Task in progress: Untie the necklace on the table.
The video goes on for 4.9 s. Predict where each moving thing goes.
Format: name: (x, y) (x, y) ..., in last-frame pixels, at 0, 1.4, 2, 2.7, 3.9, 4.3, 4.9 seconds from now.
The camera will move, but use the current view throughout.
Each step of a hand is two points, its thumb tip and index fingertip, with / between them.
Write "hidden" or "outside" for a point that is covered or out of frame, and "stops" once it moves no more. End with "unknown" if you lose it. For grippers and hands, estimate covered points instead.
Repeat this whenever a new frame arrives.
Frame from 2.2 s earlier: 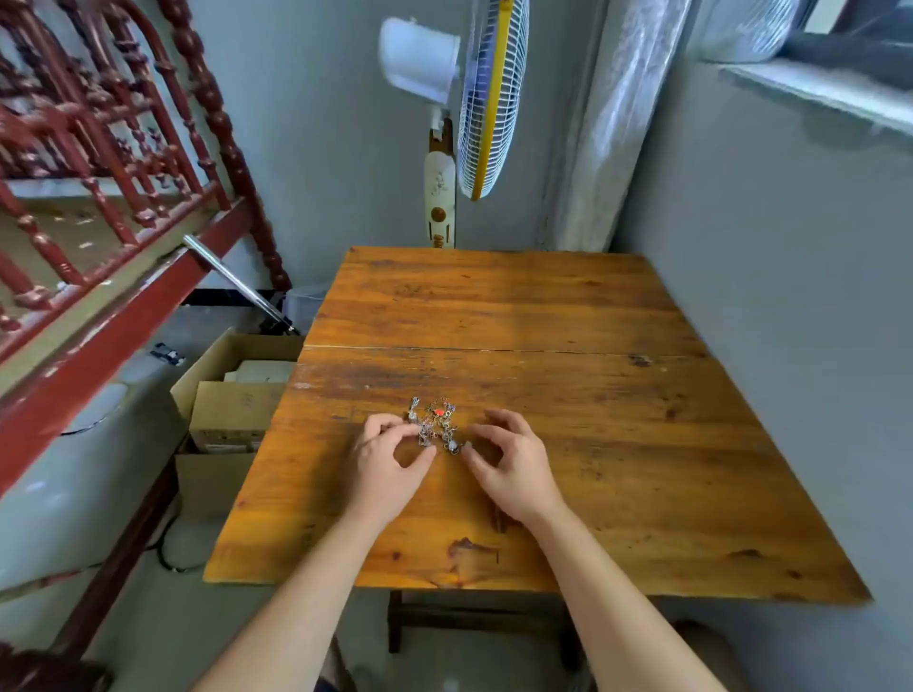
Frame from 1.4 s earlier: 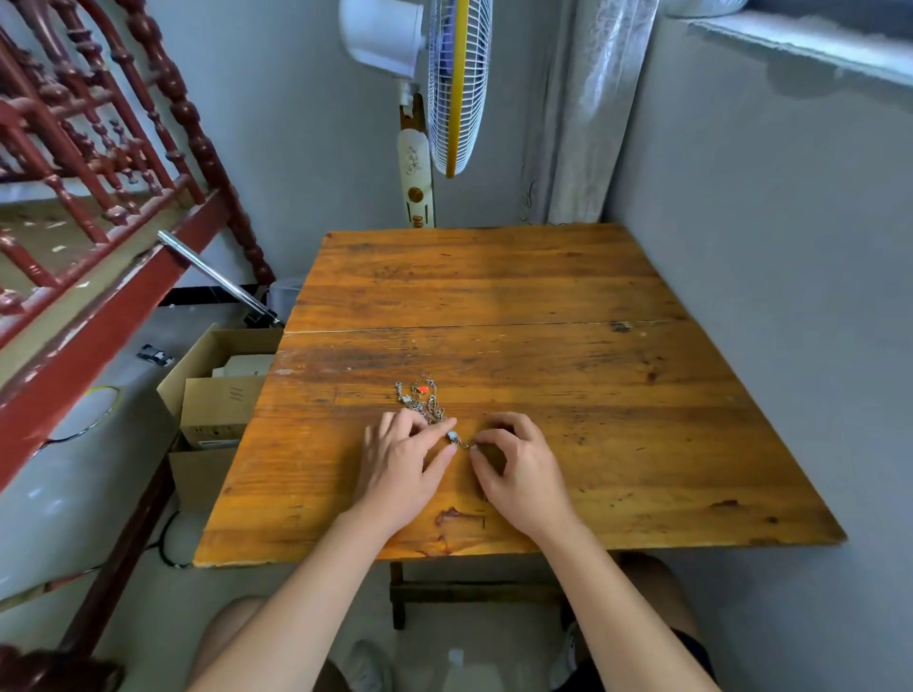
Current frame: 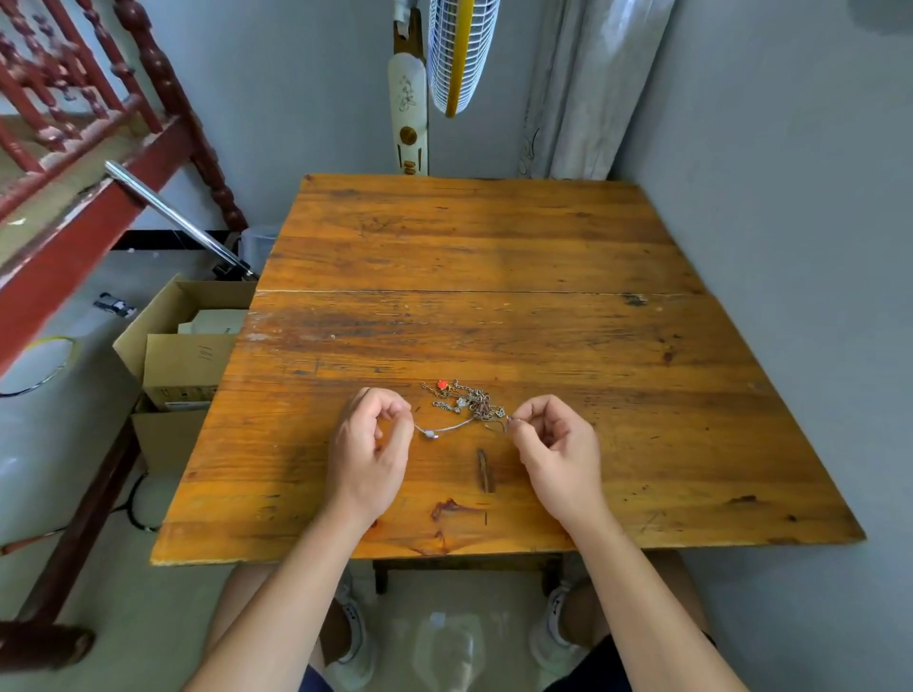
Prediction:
thin rose-gold necklace: (448, 391) (460, 391) (449, 382) (448, 373) (418, 353) (438, 350) (439, 378)
silver necklace with pale blue round pendant: (449, 425) (426, 435) (426, 435) (426, 435) (461, 413) (465, 408) (457, 413)
tangled bunch of silver necklaces with charms: (475, 405) (470, 406) (449, 401) (457, 399) (482, 395) (485, 381) (486, 386)
left hand: (405, 411)/(409, 419) (440, 376)/(440, 377) (426, 360)/(427, 357) (417, 352)/(419, 347) (353, 330)/(355, 319) (391, 336)/(389, 326) (443, 427)/(440, 418)
right hand: (516, 422)/(512, 427) (483, 425)/(487, 405) (453, 396)/(447, 382) (465, 403)/(466, 392) (510, 358)/(508, 346) (515, 346)/(512, 334) (479, 442)/(485, 428)

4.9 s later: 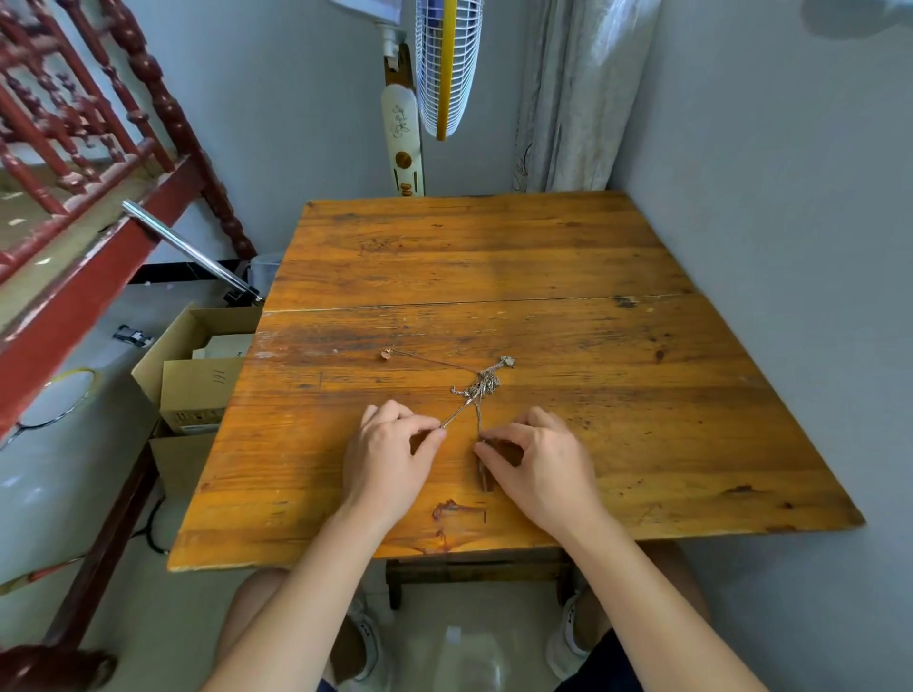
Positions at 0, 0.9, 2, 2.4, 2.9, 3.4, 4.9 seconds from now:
thin rose-gold necklace: (435, 364) (435, 364) (435, 364) (435, 364) (435, 364) (435, 364) (394, 361)
silver necklace with pale blue round pendant: (454, 415) (419, 431) (446, 423) (434, 424) (403, 436) (403, 436) (399, 423)
tangled bunch of silver necklaces with charms: (481, 388) (452, 413) (459, 410) (452, 411) (439, 414) (438, 413) (431, 387)
left hand: (442, 429)/(439, 421) (401, 426)/(402, 418) (460, 398)/(457, 386) (439, 372)/(443, 370) (386, 402)/(390, 397) (394, 419)/(401, 410) (366, 363)/(371, 368)
right hand: (476, 442)/(482, 428) (498, 404)/(492, 384) (494, 390)/(489, 383) (482, 390)/(480, 371) (473, 400)/(475, 400) (465, 416)/(464, 396) (502, 378)/(499, 383)

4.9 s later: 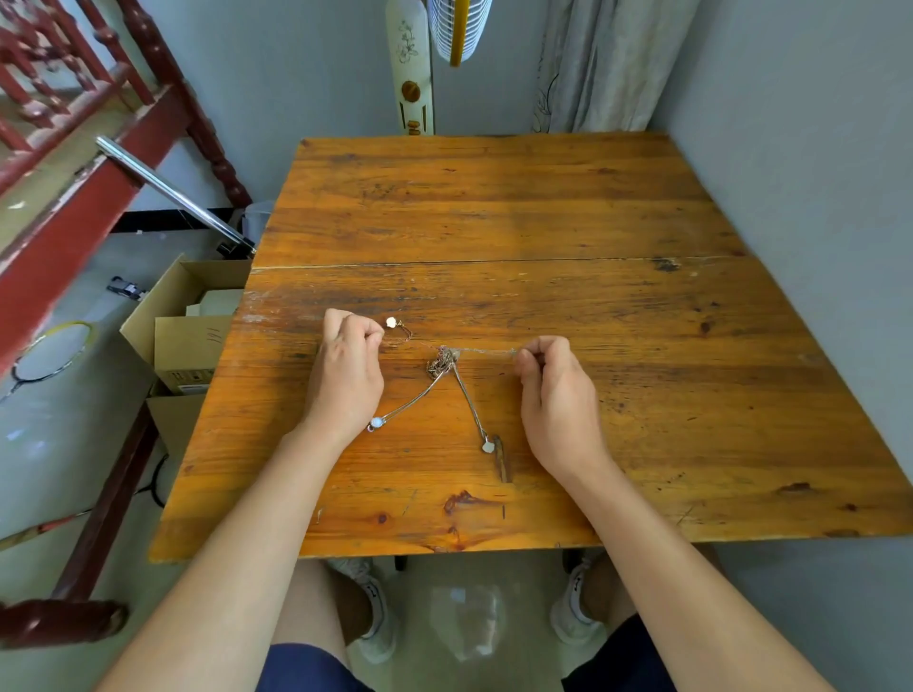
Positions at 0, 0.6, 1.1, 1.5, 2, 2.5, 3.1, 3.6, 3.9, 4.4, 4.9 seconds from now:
thin rose-gold necklace: (402, 341) (373, 342) (397, 343) (395, 346) (400, 345) (392, 354) (356, 370) (368, 384) stops
silver necklace with pale blue round pendant: (407, 404) (409, 390) (414, 392) (414, 392) (430, 375) (454, 367) (516, 397) (509, 393) (476, 400) (443, 428) (492, 420)
tangled bunch of silver necklaces with charms: (444, 362) (428, 354) (429, 357) (426, 358) (441, 355) (452, 355) (561, 398) (556, 396) (548, 397) (532, 408) (543, 404)
left hand: (369, 333)/(375, 338) (321, 333)/(322, 331) (406, 357)/(399, 336) (386, 349)/(386, 352) (379, 342)/(381, 343) (368, 360)/(370, 359) (349, 385)/(352, 384) (498, 384)/(483, 361) (445, 407)/(440, 409) (389, 448)/(380, 446) (483, 428)/(477, 415)
right hand: (525, 354)/(522, 359) (592, 341)/(579, 345) (517, 360)/(525, 340) (481, 354)/(490, 355) (516, 347)/(517, 343) (545, 338)/(538, 339) (601, 367)/(595, 366) (591, 375)/(584, 360) (575, 381)/(571, 365) (535, 438)/(546, 406) (530, 439)/(521, 401)

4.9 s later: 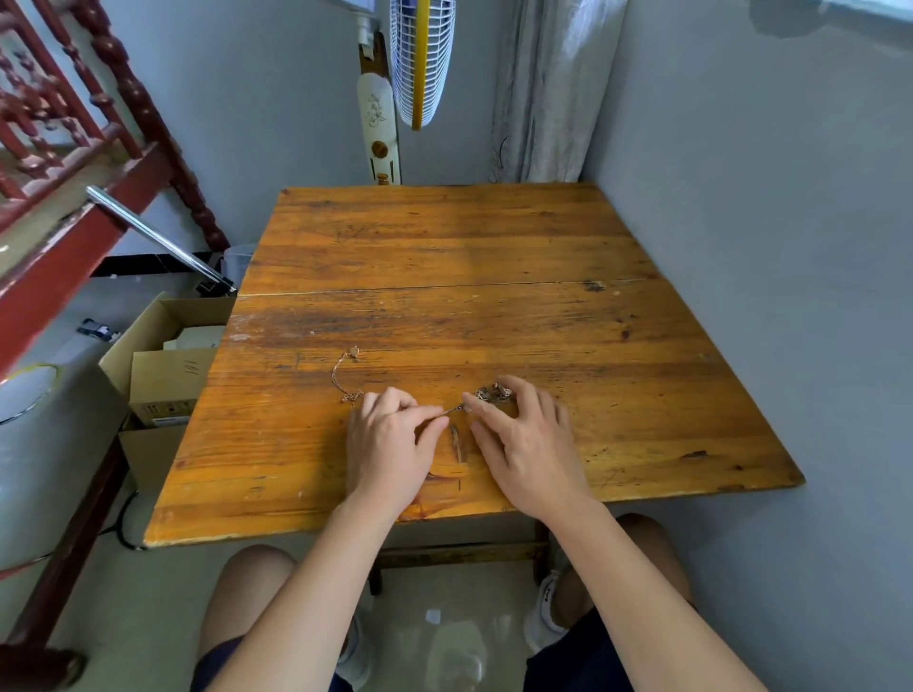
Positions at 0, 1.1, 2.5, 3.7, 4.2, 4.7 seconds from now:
silver necklace with pale blue round pendant: (449, 411) (422, 434) (355, 463) stops
tangled bunch of silver necklaces with charms: (491, 394) (483, 411) (488, 418) (491, 418) (501, 413) (502, 409)
left hand: (442, 417)/(437, 407) (381, 440)/(385, 441) (445, 411)/(447, 412) (452, 421)/(450, 419) (437, 416)/(439, 416) (430, 410)/(436, 413)
right hand: (481, 423)/(473, 393) (486, 417)/(491, 396) (509, 406)/(510, 404) (502, 412)/(500, 407) (526, 410)/(525, 389) (525, 398)/(518, 401)

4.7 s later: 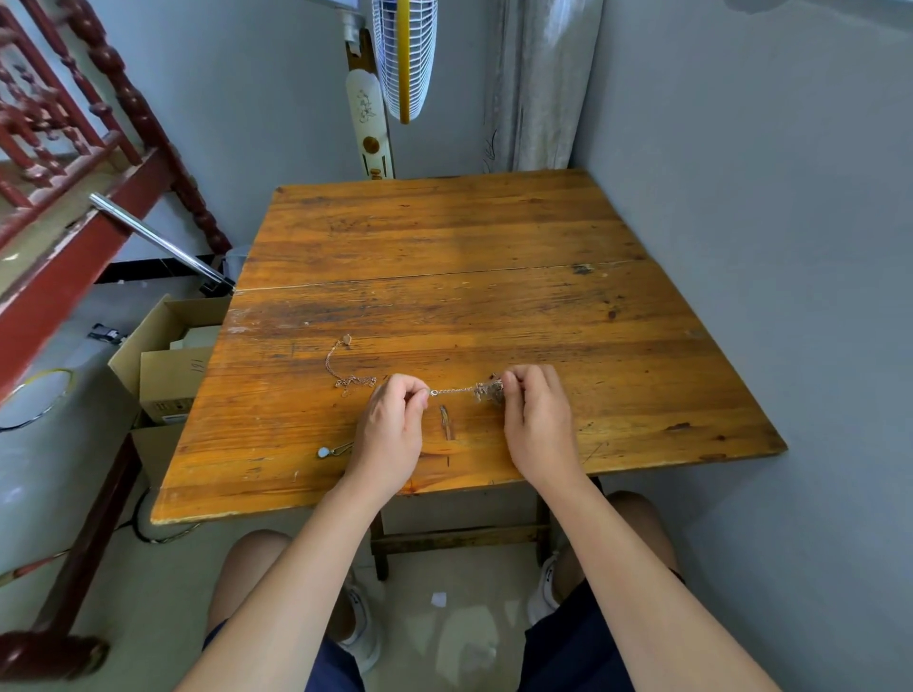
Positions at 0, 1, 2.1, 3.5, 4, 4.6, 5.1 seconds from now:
silver necklace with pale blue round pendant: (345, 448) (378, 393) (311, 412) stops
tangled bunch of silver necklaces with charms: (488, 390) (531, 396) (508, 403) (465, 397) (454, 385) (456, 391) (447, 379)
left hand: (418, 393)/(424, 396) (357, 351)/(369, 354) (465, 384)/(461, 370) (486, 391)/(486, 386) (435, 355)/(436, 355) (443, 372)/(445, 369) (432, 363)/(437, 362)
right hand: (510, 378)/(504, 382) (522, 391)/(538, 364) (543, 371)/(542, 337) (512, 405)/(508, 372) (539, 384)/(536, 389) (483, 396)/(482, 371) (520, 350)/(512, 359)

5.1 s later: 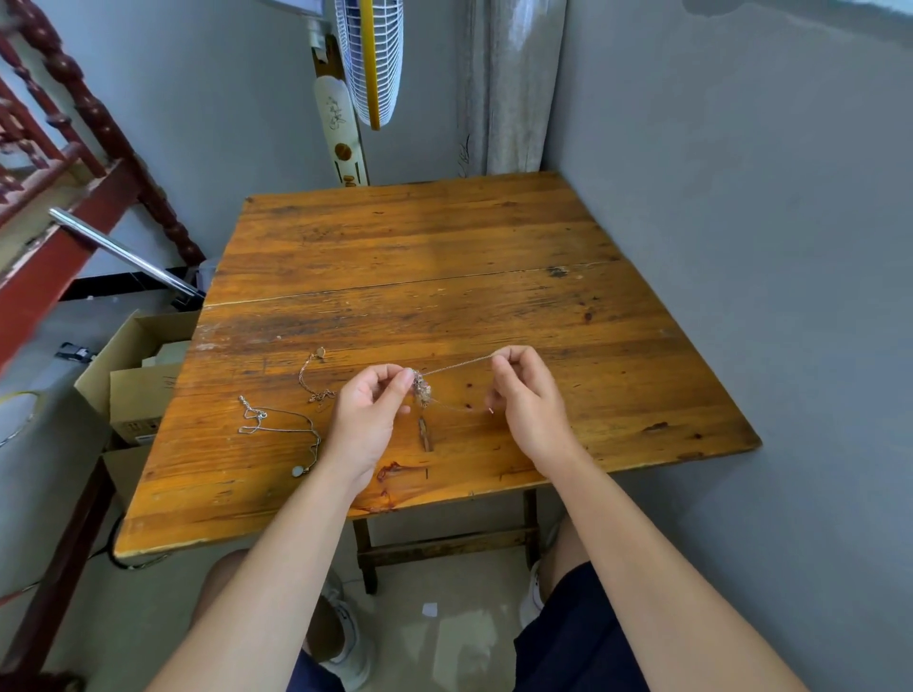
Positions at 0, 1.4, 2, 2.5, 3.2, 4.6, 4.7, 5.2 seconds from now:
tangled bunch of silver necklaces with charms: (424, 390) (471, 398) (475, 418) (479, 417) (466, 412) (443, 389) stops
left hand: (408, 373)/(413, 372) (427, 397)/(417, 381) (458, 414)/(452, 422) (471, 411)/(469, 405) (454, 408)/(454, 405) (425, 336)/(424, 335) (428, 332)/(425, 330) (425, 341)/(421, 327)
right hand: (496, 357)/(489, 366) (524, 376)/(521, 358) (507, 428)/(510, 426) (486, 403)/(477, 391) (473, 400)/(453, 373) (482, 438)/(483, 438) (476, 435)/(476, 436) (477, 400)/(473, 385)

